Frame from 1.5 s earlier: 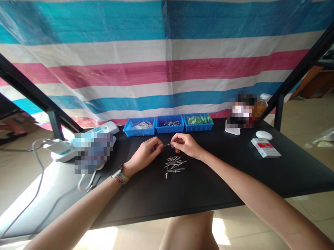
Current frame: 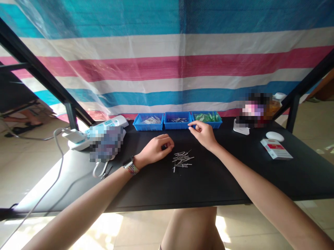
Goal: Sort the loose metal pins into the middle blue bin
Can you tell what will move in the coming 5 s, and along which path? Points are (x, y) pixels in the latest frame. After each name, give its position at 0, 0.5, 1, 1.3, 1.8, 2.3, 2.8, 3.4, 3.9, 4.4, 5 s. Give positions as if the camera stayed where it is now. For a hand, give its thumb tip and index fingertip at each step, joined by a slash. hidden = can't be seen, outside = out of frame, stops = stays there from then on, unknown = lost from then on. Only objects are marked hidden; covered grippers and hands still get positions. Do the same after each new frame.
thin metal pin: hidden (178, 150) (177, 147) (172, 137) (177, 141) (177, 141) (176, 139) (177, 139) (185, 120) hidden hidden
thin metal pin: hidden hidden hidden hidden hidden hidden hidden hidden hidden (180, 153) (177, 140)
left hand: (174, 147)/(174, 149) (171, 151)/(175, 151) (172, 148)/(174, 148) (170, 142)/(173, 139) (175, 144)/(170, 143) (176, 143)/(171, 143) (172, 141)/(170, 140) (173, 140)/(171, 144) (174, 145)/(173, 149) (176, 152)/(176, 153) (176, 144)/(175, 143)
right hand: (189, 128)/(188, 128) (179, 145)/(179, 146) (180, 143)/(179, 143) (180, 142)/(179, 141) (177, 143)/(180, 141) (177, 145)/(178, 142) (178, 140)/(180, 141) (179, 140)/(183, 139) (188, 123)/(185, 122) (180, 143)/(178, 144) (177, 141)/(178, 139)

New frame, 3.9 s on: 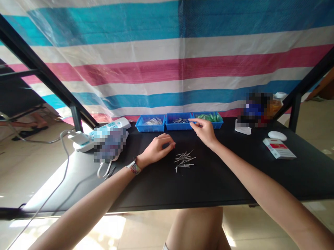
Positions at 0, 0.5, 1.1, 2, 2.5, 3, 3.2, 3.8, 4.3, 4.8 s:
thin metal pin: hidden (181, 153) (178, 140) (178, 141) (177, 138) (177, 138) (178, 138) hidden hidden hidden
thin metal pin: hidden hidden hidden hidden hidden hidden hidden hidden (180, 151) (176, 142)
left hand: (176, 145)/(174, 150) (177, 152)/(178, 153) (178, 144)/(177, 143) (177, 143)/(175, 142) (173, 138)/(172, 140) (174, 137)/(170, 142) (174, 138)/(171, 144) (178, 157)/(179, 156) (173, 153)/(175, 153) (177, 143)/(174, 141)
right hand: (189, 124)/(187, 122) (182, 143)/(180, 144) (179, 141)/(180, 139) (178, 143)/(180, 143) (180, 136)/(181, 141) (181, 141)/(183, 140) (182, 139)/(184, 138) (190, 123)/(188, 122) (186, 135)/(183, 137) (176, 145)/(178, 146)

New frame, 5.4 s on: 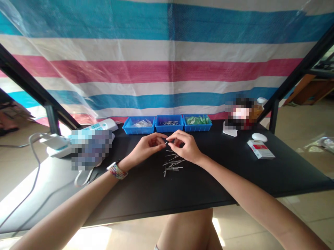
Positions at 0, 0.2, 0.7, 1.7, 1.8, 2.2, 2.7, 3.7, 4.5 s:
thin metal pin: (166, 142) (166, 142) (167, 140) (166, 139) (167, 139) (166, 140) (174, 122) hidden hidden
thin metal pin: hidden hidden hidden (160, 151) (160, 151) (160, 151) (159, 151) (166, 140) (166, 140)
left hand: (167, 146)/(168, 139) (166, 146)/(167, 139) (164, 143)/(162, 141) (163, 142)/(160, 142) (162, 141)/(160, 143) (162, 140)/(159, 145) (160, 153)/(161, 151) (164, 142)/(160, 142) (162, 141)/(160, 143)
right hand: (170, 144)/(168, 143) (169, 145)/(167, 145) (171, 138)/(173, 143) (170, 140)/(172, 141) (170, 140)/(172, 141) (170, 143)/(173, 142) (179, 125)/(178, 126) (169, 143)/(170, 142) (170, 140)/(171, 138)

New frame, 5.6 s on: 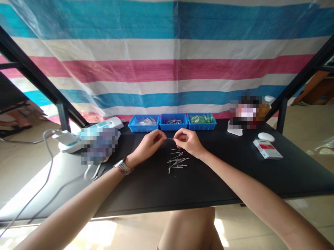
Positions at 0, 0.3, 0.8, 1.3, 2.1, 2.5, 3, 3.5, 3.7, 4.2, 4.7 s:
thin metal pin: (170, 138) (178, 118) hidden hidden hidden hidden hidden hidden hidden hidden hidden
thin metal pin: hidden hidden (169, 144) (170, 139) (171, 139) (170, 138) (170, 138) (171, 136) (171, 137) hidden hidden
thin metal pin: hidden hidden hidden hidden hidden hidden hidden hidden hidden (177, 153) (170, 138)
left hand: (167, 138)/(165, 139) (172, 149)/(175, 146) (166, 147)/(167, 146) (169, 141)/(165, 140) (170, 142)/(165, 141) (169, 140)/(165, 138) (168, 140)/(166, 140) (168, 138)/(165, 144) (169, 139)/(167, 145) (172, 153)/(174, 153) (166, 138)/(165, 141)
right hand: (173, 140)/(177, 139) (184, 121)/(182, 123) (181, 131)/(180, 134) (171, 142)/(172, 142) (173, 142)/(174, 142) (173, 140)/(175, 140) (174, 137)/(175, 140) (173, 139)/(175, 135) (173, 139)/(175, 138) (189, 121)/(185, 120) (174, 141)/(173, 140)

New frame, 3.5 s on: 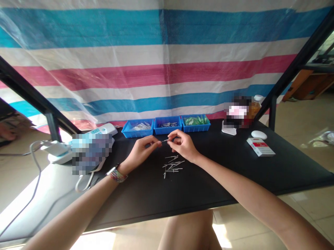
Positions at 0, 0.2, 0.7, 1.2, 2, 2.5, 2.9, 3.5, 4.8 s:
thin metal pin: hidden hidden (172, 157) (164, 143) (165, 142) (172, 130) hidden hidden hidden
thin metal pin: hidden hidden hidden hidden hidden (177, 149) (177, 149) hidden (164, 140)
left hand: (162, 143)/(160, 148) (163, 144)/(161, 149) (168, 158)/(169, 158) (161, 143)/(160, 146) (161, 142)/(159, 147) (162, 143)/(163, 142) (167, 157)/(177, 150) (163, 151)/(167, 152) (160, 141)/(159, 147)
right hand: (167, 143)/(169, 139) (167, 143)/(170, 142) (183, 124)/(179, 123) (169, 145)/(168, 145) (168, 144)/(169, 142) (176, 132)/(178, 134) (180, 126)/(177, 127) (172, 143)/(171, 144) (167, 142)/(169, 141)

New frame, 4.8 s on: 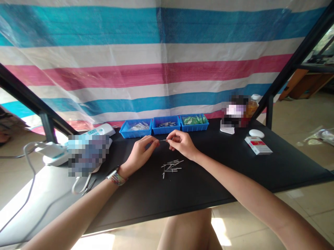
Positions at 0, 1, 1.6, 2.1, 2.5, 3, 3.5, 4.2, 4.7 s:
thin metal pin: hidden hidden hidden (165, 154) (164, 146) (164, 142) stops
left hand: (158, 141)/(158, 147) (160, 144)/(159, 148) (168, 165)/(170, 163) (163, 155)/(168, 154) (162, 148)/(161, 147) (162, 146)/(158, 145) (160, 143)/(158, 146) stops
right hand: (165, 142)/(168, 141) (169, 137)/(171, 137) (175, 133)/(173, 136) (172, 138)/(170, 140) (168, 144)/(166, 144) (167, 143)/(167, 141) (167, 143)/(167, 141) (166, 140)/(169, 141) (168, 139)/(171, 139)

